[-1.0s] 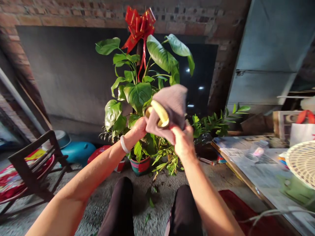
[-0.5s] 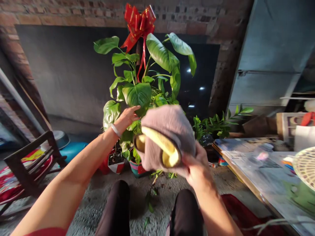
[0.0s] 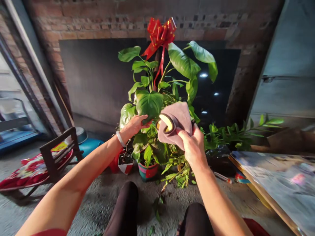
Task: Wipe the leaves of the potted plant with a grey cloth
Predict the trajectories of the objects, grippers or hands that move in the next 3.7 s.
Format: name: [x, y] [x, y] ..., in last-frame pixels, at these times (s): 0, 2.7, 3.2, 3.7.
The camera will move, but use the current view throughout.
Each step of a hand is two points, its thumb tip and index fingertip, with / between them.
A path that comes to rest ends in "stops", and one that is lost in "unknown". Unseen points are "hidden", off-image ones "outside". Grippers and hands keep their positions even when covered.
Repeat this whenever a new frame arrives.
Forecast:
grey cloth with yellow lining: [175, 125] [177, 174] [179, 155] [155, 144]
left hand: [150, 115]/[149, 115] [160, 133]/[155, 139] [120, 134]/[120, 135] [127, 126]/[125, 129]
right hand: [175, 126]/[178, 124] [182, 175]/[182, 172] [183, 158]/[184, 154] [163, 143]/[163, 142]

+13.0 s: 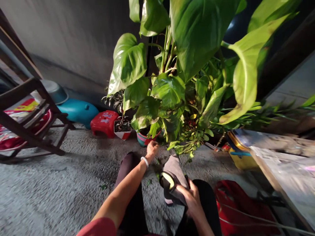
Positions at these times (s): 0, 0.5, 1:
grey cloth with yellow lining: [173, 180] [167, 160] [166, 161]
right hand: [178, 184]/[177, 176] [173, 161]/[174, 154] [172, 156]/[174, 151]

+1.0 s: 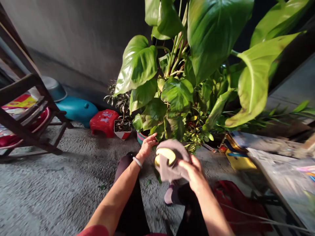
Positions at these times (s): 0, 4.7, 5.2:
grey cloth with yellow lining: [172, 161] [210, 155] [205, 145]
left hand: [156, 140]/[156, 134] [203, 163]/[204, 144] [203, 153]/[197, 136]

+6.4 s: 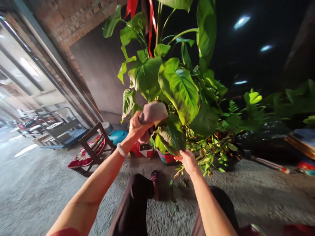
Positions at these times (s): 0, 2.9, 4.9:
grey cloth with yellow lining: [153, 116] [173, 153] [173, 139]
left hand: [151, 126]/[145, 120] [167, 155]/[164, 143] [170, 145]/[165, 137]

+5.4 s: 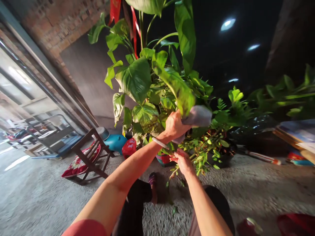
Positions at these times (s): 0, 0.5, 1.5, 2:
grey cloth with yellow lining: [196, 118] [156, 127] [162, 140] [164, 139]
left hand: [190, 125]/[185, 118] [154, 133]/[150, 123] [157, 147]/[155, 137] [162, 142]/[157, 136]
right hand: [172, 149]/[173, 150] [175, 151]/[176, 151] [173, 150]/[175, 150] [174, 157]/[174, 154]

